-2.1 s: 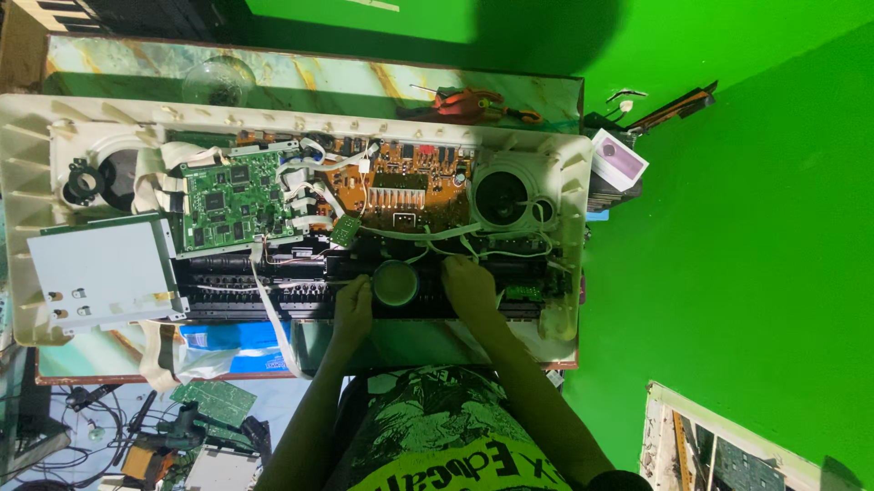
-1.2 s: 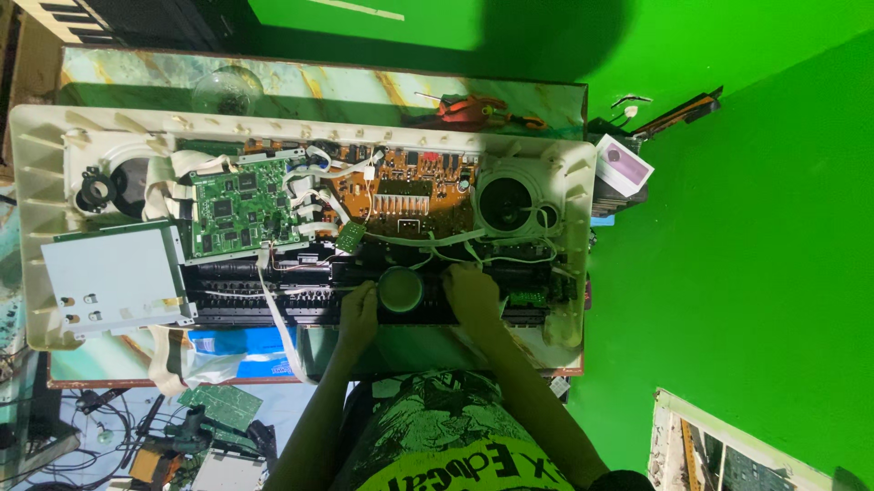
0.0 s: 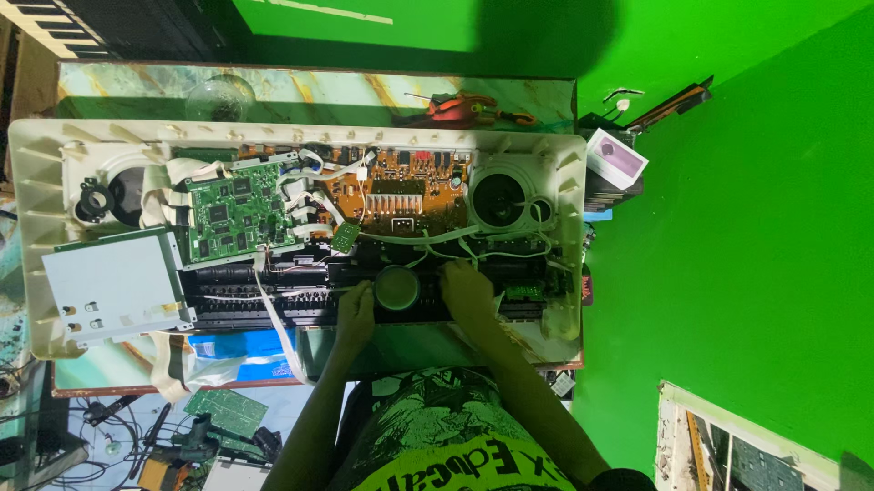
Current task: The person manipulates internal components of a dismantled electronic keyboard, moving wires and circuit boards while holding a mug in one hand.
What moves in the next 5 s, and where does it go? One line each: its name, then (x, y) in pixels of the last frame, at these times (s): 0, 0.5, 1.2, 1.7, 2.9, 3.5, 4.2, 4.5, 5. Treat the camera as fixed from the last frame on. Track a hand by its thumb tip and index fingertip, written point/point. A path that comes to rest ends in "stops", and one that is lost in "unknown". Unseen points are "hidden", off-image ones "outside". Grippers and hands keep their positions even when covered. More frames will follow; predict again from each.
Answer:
blue-rimmed mug: (396, 288) (405, 286) (423, 281) (428, 277) (430, 278) (408, 286) (380, 292) stops
left hand: (368, 289)/(374, 284) (377, 288)/(381, 294) (396, 284)/(400, 277) (404, 282)/(413, 282) (404, 286)/(408, 295) (381, 296)/(389, 291) (356, 299)/(371, 302) (353, 298)/(366, 297) (353, 297)/(370, 305)
right hand: (443, 277)/(443, 272) (466, 272)/(467, 269) (472, 276)/(467, 268) (474, 270)/(479, 271) (476, 261)/(479, 263) (465, 274)/(468, 269) (435, 274)/(432, 269) (446, 271)/(449, 274) (442, 269)/(439, 267)

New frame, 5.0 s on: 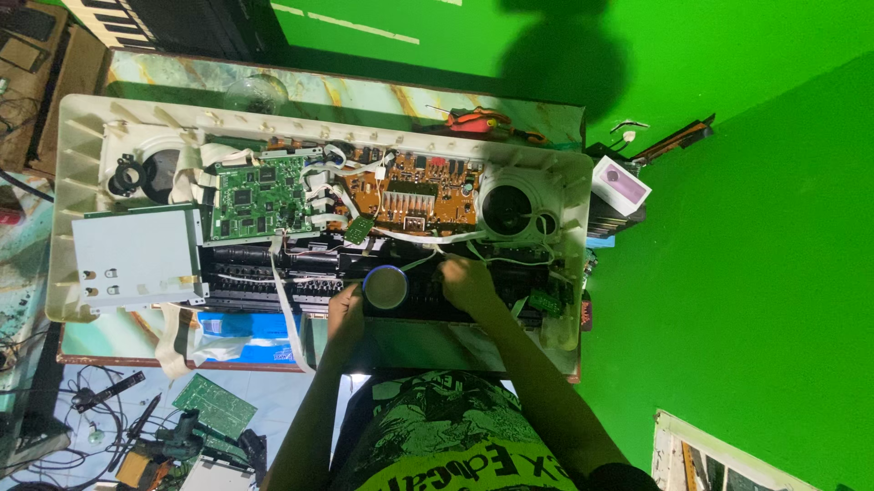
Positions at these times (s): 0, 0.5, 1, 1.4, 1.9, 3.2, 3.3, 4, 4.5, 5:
blue-rimmed mug: (385, 286) (379, 288) (378, 286) (368, 286) (358, 288) (357, 266) (357, 265) (348, 263) (353, 258) (356, 258)
small metal applicator tool: hidden hidden hidden hidden hidden (402, 233) (400, 235) (392, 233) stops
left hand: (361, 289)/(375, 298) (352, 295)/(364, 296) (351, 289)/(361, 298) (342, 291)/(348, 302) (333, 291)/(344, 299) (330, 270)/(346, 274) (329, 268)/(343, 275) (320, 268)/(333, 274) (325, 259)/(325, 277) (331, 259)/(337, 272)
right hand: (447, 272)/(445, 269) (421, 276)/(420, 270) (421, 276)/(420, 275) (411, 274)/(411, 271) (395, 267)/(390, 261) (411, 249)/(399, 244) (407, 248)/(400, 244) (412, 250)/(409, 248) (409, 241)/(409, 244) (412, 247)/(415, 249)

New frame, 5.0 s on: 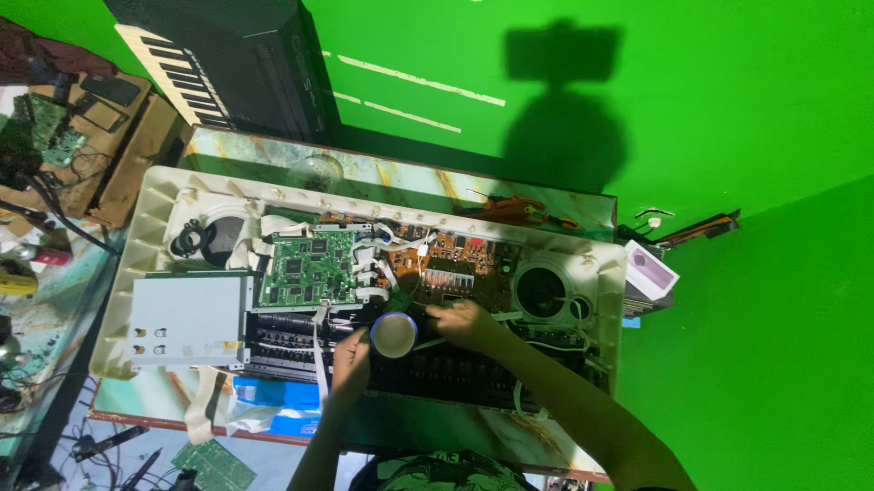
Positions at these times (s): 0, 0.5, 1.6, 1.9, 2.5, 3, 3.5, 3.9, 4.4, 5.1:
blue-rimmed mug: (393, 334) (392, 339) (396, 339) (393, 340) (402, 343) (419, 341) (421, 346) (427, 347) (426, 350) (436, 352)
small metal applicator tool: (423, 307) (419, 306) (433, 310) (440, 308) (452, 323) (467, 327) (472, 334) (464, 334) hidden hidden
left hand: (369, 334)/(373, 347) (366, 338)/(369, 352) (370, 338)/(378, 350) (366, 345)/(378, 352) (377, 344)/(384, 357) (392, 346)/(398, 353) (395, 346)/(394, 361) (403, 348)/(407, 361) (402, 352)/(398, 368) (412, 351)/(410, 367)
right hand: (443, 323)/(446, 325) (432, 316)/(440, 324) (441, 308)/(448, 316) (458, 305)/(453, 305) (458, 328)/(458, 320) (472, 336)/(472, 327) (479, 346)/(480, 337) (475, 351)/(473, 345) (476, 356)/(473, 351) (492, 359)/(498, 358)

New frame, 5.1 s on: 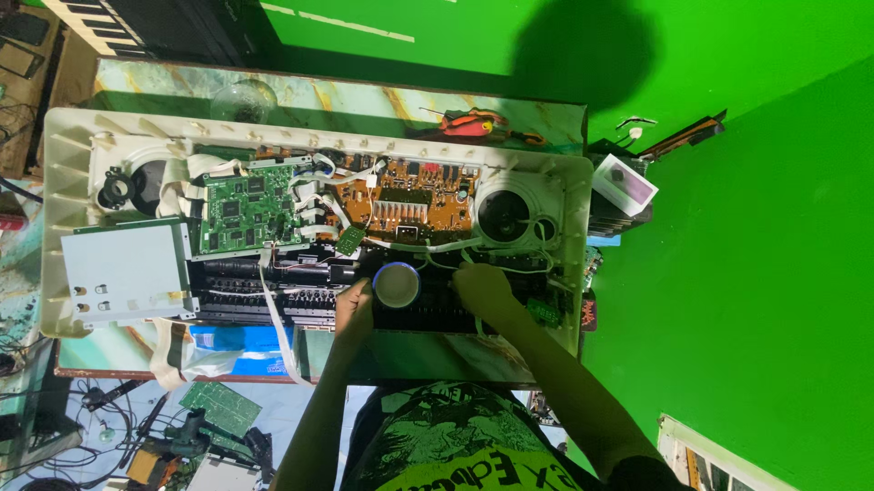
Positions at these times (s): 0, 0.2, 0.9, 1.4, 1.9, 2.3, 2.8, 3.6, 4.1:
blue-rimmed mug: (396, 285) (400, 284) (422, 288) (425, 288) (436, 288) (450, 291) (446, 289) (446, 287) (465, 319)
left hand: (370, 286)/(370, 302) (374, 286)/(374, 301) (395, 287)/(402, 292) (398, 288)/(402, 290) (410, 286)/(410, 295) (425, 286)/(425, 296) (422, 287)/(426, 291) (419, 286)/(422, 282) (439, 325)/(448, 330)
right hand: (454, 288)/(461, 286) (451, 286)/(454, 284) (473, 292)/(471, 286) (467, 293)/(469, 293) (503, 291)/(508, 287) (493, 295)/(491, 290) (521, 296)/(518, 293) (504, 293)/(503, 289) (519, 316)/(515, 305)

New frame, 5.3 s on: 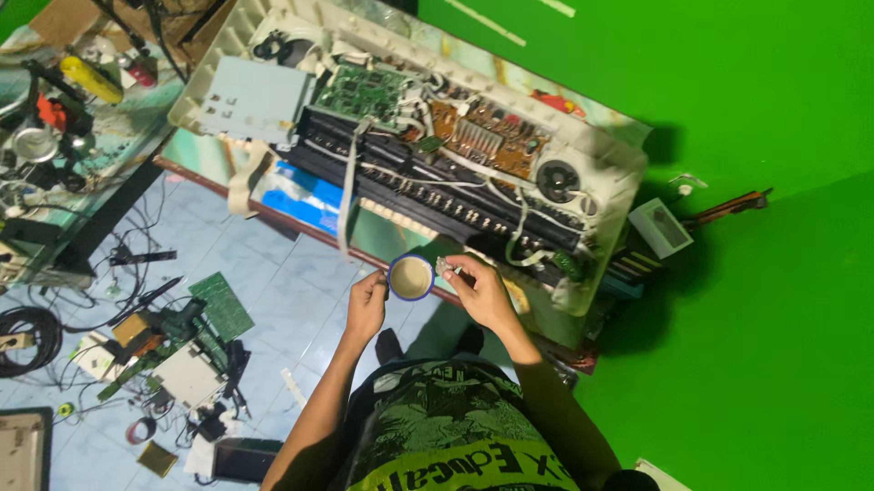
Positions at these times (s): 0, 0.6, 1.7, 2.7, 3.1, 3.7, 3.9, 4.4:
blue-rimmed mug: (411, 277) (372, 258) (376, 179) (388, 182) (387, 182) (387, 183) (389, 180) (386, 175)
small metal applicator tool: (447, 267) (378, 250) (430, 165) hidden hidden hidden hidden hidden
left hand: (382, 278)/(384, 295) (345, 258)/(350, 271) (350, 175)/(358, 182) (364, 172)/(367, 172) stops
right hand: (446, 275)/(447, 263) (382, 258)/(382, 245) (428, 167)/(432, 160) (429, 182)/(432, 180) (420, 183)/(421, 181) (419, 175)/(419, 171) (414, 169)/(416, 168) (429, 182)/(430, 177)

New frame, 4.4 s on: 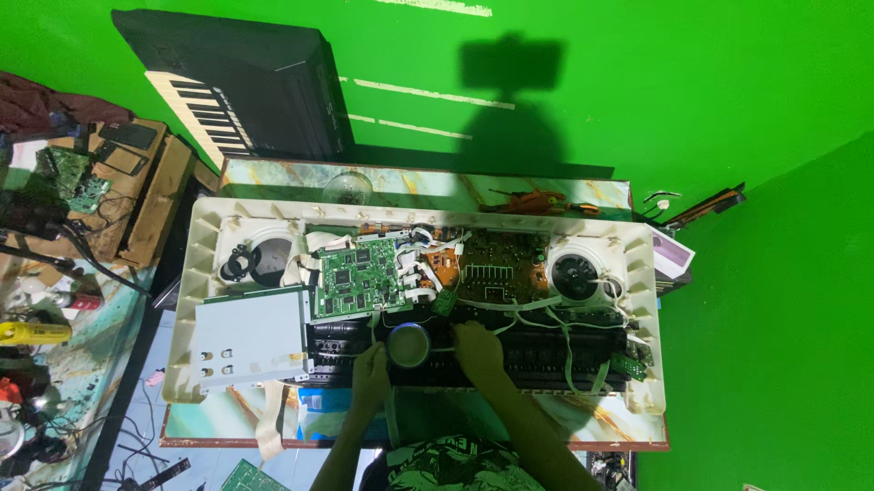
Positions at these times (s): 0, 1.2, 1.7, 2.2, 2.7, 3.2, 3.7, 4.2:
right hand: (456, 339)/(454, 331) (433, 339)/(435, 330) (442, 337)/(443, 335) (448, 337)/(450, 334) (434, 335)/(435, 330) (435, 340)/(437, 334) (450, 338)/(450, 335) (441, 341)/(446, 337)

